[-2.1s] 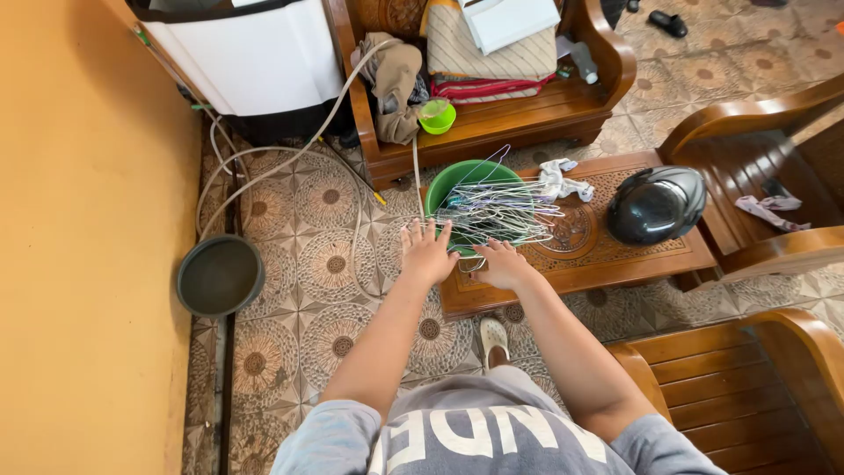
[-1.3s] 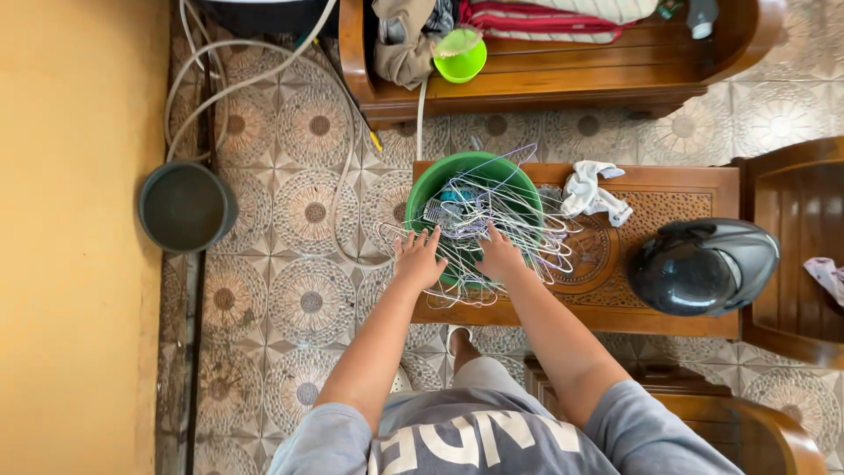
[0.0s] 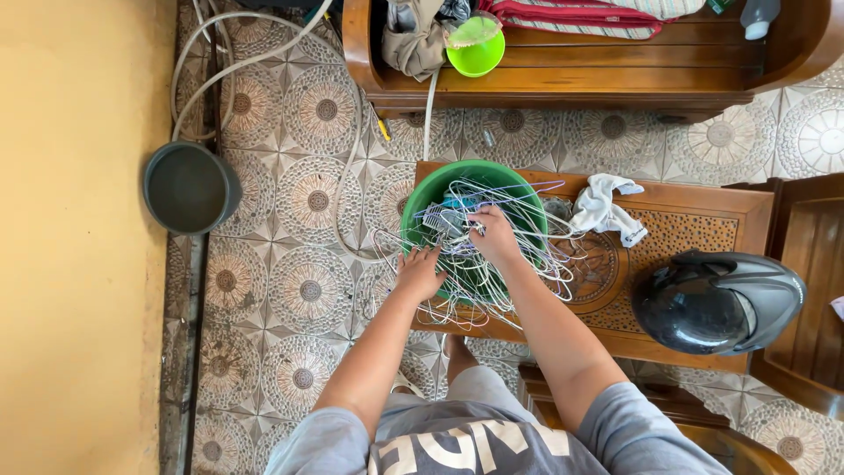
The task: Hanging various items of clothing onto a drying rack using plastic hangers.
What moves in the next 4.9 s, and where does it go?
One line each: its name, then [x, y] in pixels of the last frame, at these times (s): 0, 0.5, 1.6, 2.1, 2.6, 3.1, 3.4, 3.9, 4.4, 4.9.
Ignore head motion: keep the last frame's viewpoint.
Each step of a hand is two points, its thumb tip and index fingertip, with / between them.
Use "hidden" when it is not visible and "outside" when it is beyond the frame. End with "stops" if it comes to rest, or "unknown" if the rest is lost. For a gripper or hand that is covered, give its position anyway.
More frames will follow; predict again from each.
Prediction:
purple hanger: [493, 206] [500, 197] [488, 197] [477, 182] [480, 216] [507, 266] [555, 360] outside outside outside
left hand: [445, 274]/[437, 247] [448, 278]/[439, 252] [439, 287]/[428, 262] [440, 269]/[423, 237] [480, 208]/[475, 198] [521, 218]/[523, 215] [571, 319]/[560, 307] outside outside outside
right hand: [472, 233]/[468, 219] [472, 229]/[467, 216] [467, 200]/[464, 186] [461, 196]/[455, 177] [486, 210]/[473, 192] [541, 245]/[538, 216] [598, 338]/[589, 315] outside outside outside

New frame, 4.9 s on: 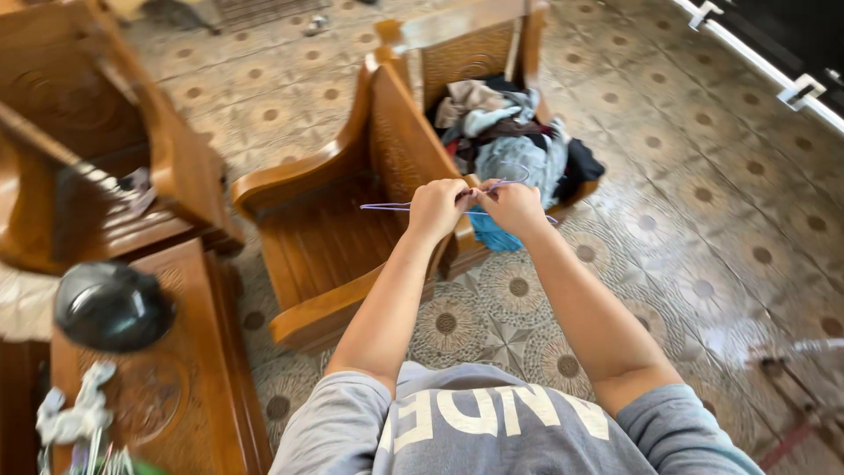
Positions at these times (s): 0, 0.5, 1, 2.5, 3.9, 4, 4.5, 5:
purple hanger: [464, 203] [538, 143] [588, 129] [499, 139] [504, 109] [498, 103] outside outside
black garment with pale lining: [498, 90] [498, 90] [498, 90] [498, 90] [496, 15] outside outside outside
dark brown garment: [512, 131] [512, 131] [537, 121] [431, 151] [456, 129] stops
left hand: [466, 200]/[466, 196] [512, 138]/[513, 119] [536, 130]/[534, 124] [433, 154]/[420, 149] [463, 80]/[459, 67] [493, 64]/[490, 49] [531, 56]/[512, 35] outside
right hand: [475, 194]/[483, 198] [561, 150]/[559, 151] [610, 144]/[603, 140] [508, 152]/[510, 156] [505, 140]/[513, 130] [494, 139]/[500, 118] outside [568, 13]/outside

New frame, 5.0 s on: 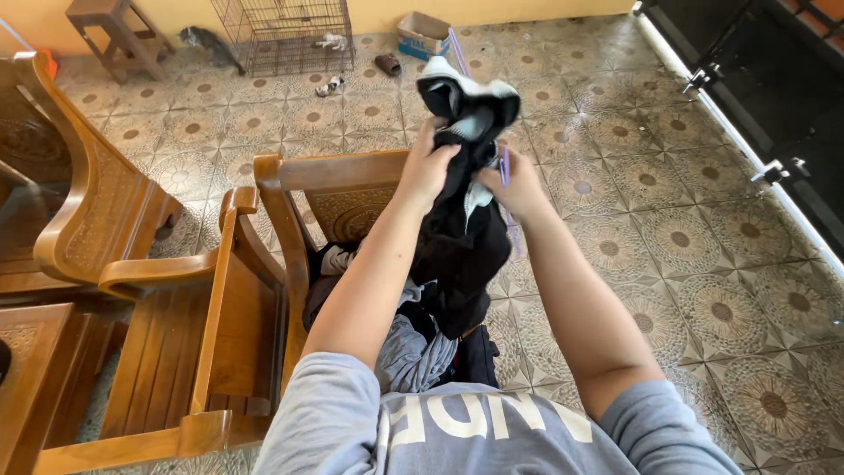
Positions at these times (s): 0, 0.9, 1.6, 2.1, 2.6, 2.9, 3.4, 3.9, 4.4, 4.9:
purple hanger: [498, 158] [528, 170] [787, 206] outside outside outside outside outside outside outside
black garment with pale lining: [464, 211] [473, 248] [592, 232] [833, 395] [736, 435] outside outside outside [778, 462] [834, 457]
left hand: [459, 144]/[451, 121] [467, 193]/[457, 182] [537, 168]/[547, 148] [830, 260]/[842, 264] outside outside outside outside outside outside
right hand: [483, 177]/[484, 158] [517, 177]/[539, 156] [772, 199]/[769, 201] outside outside outside outside outside outside outside

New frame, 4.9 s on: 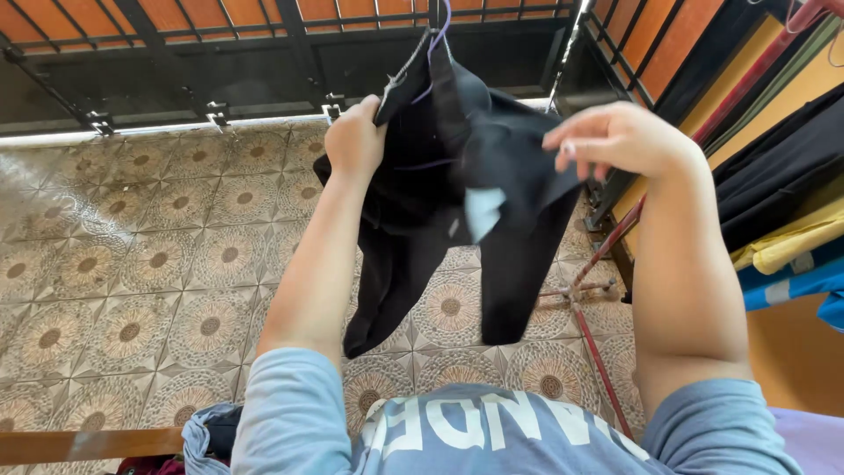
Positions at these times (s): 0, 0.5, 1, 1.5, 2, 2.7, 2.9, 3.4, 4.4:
purple hanger: [429, 112] [507, 131] [582, 137] [834, 232] outside outside outside outside outside
black garment with pale lining: [448, 198] [498, 211] [551, 237] [711, 322] [822, 421] outside outside outside outside
left hand: [386, 118]/[375, 115] [433, 151]/[428, 145] [529, 129]/[520, 124] [762, 197]/[759, 190] outside outside outside outside outside
right hand: [567, 153]/[548, 147] [560, 126]/[572, 134] [628, 181]/[637, 176] outside outside outside outside outside outside

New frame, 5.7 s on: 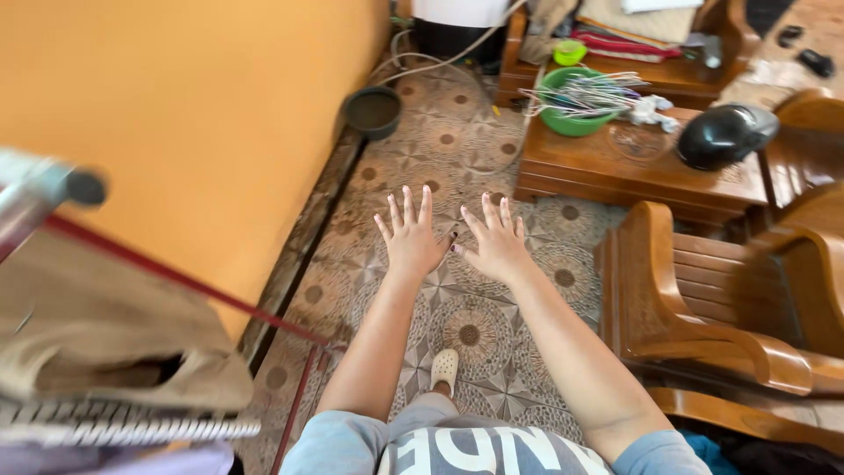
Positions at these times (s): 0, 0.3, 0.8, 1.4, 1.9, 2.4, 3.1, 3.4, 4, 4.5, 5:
white wire hanger: hidden hidden hidden hidden hidden hidden [588, 101] [589, 123] [578, 93] [565, 89] [571, 79]
left hand: [450, 238]/[424, 190] [463, 201]/[443, 160] [494, 137]/[487, 99] [534, 78]/[525, 47] [544, 57]/[539, 33] [545, 64]/[544, 44] [550, 83]/[545, 71] [555, 90]/[549, 81] [555, 91]/[547, 82] [541, 109]/[532, 101] [558, 108]/[557, 100]
right hand: [454, 248]/[464, 211] [471, 211]/[485, 183] [506, 142]/[526, 120] [546, 83]/[561, 61] [546, 73]/[561, 57] [540, 92]/[551, 81] [586, 118]/[591, 115] [606, 141]/[603, 145] [592, 103]/[598, 112] [578, 87]/[579, 91] [587, 77]/[589, 84]

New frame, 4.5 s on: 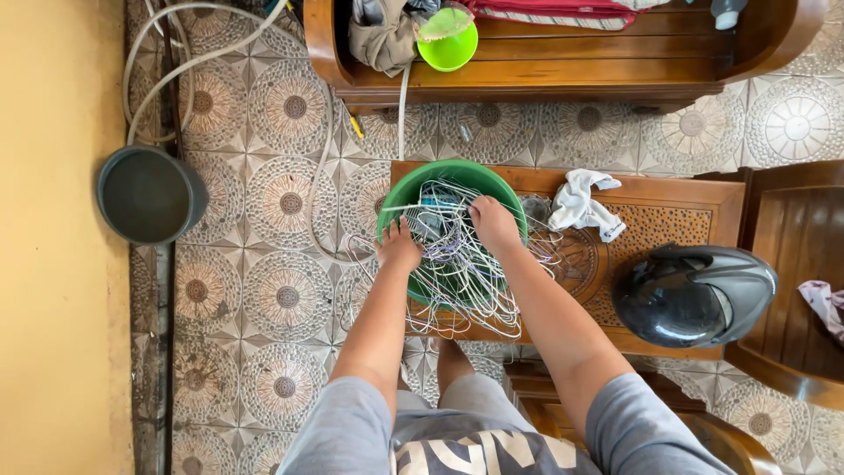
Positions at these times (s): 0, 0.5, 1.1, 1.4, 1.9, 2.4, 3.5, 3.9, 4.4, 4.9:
white wire hanger: [448, 211] [455, 203] [465, 215] [463, 205] [422, 222] [508, 310] outside outside outside outside
left hand: [419, 245]/[401, 219] [447, 256]/[442, 225] [477, 310]/[481, 296] [455, 270]/[438, 237] [390, 187]/[329, 152] [524, 297]/[516, 287] outside outside outside outside
right hand: [471, 209]/[474, 209] [483, 203]/[488, 208] [499, 228]/[502, 235] [525, 228]/[527, 236] [543, 273]/[551, 295] [624, 400]/[625, 385] outside outside outside outside

